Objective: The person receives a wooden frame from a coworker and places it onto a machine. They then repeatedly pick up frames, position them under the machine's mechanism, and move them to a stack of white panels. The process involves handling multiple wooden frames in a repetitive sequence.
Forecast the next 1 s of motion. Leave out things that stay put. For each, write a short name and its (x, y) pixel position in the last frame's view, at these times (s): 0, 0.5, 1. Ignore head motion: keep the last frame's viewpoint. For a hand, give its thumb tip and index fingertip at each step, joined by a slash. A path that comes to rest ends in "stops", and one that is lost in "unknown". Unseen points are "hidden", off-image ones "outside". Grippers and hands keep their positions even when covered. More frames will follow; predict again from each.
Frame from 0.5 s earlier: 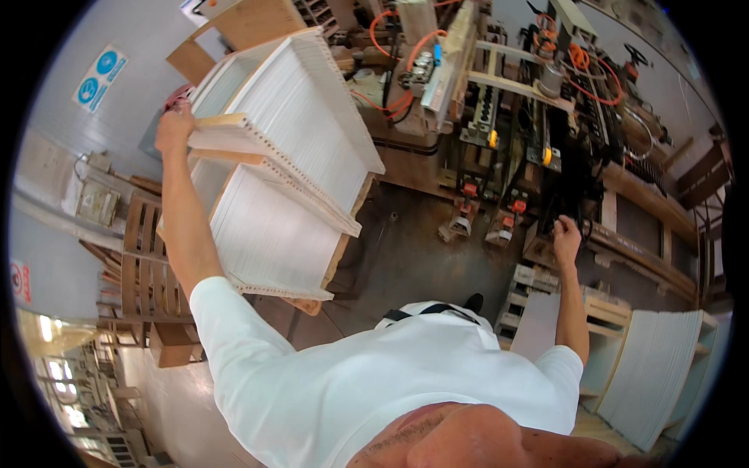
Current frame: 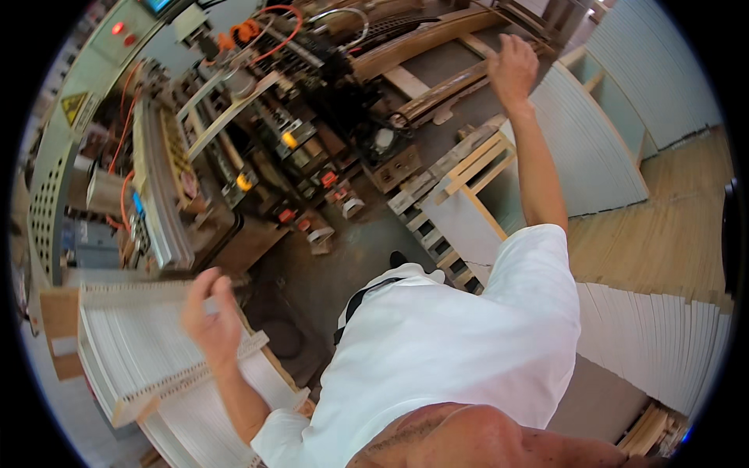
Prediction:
white wooden frame: (604, 108) (600, 112) (345, 90)
left hand: (219, 281)/(215, 274) (347, 216)/(345, 213) (325, 111)/(351, 105)
right hand: (493, 51)/(504, 38) (568, 92)/(579, 94) (362, 108)/(343, 94)

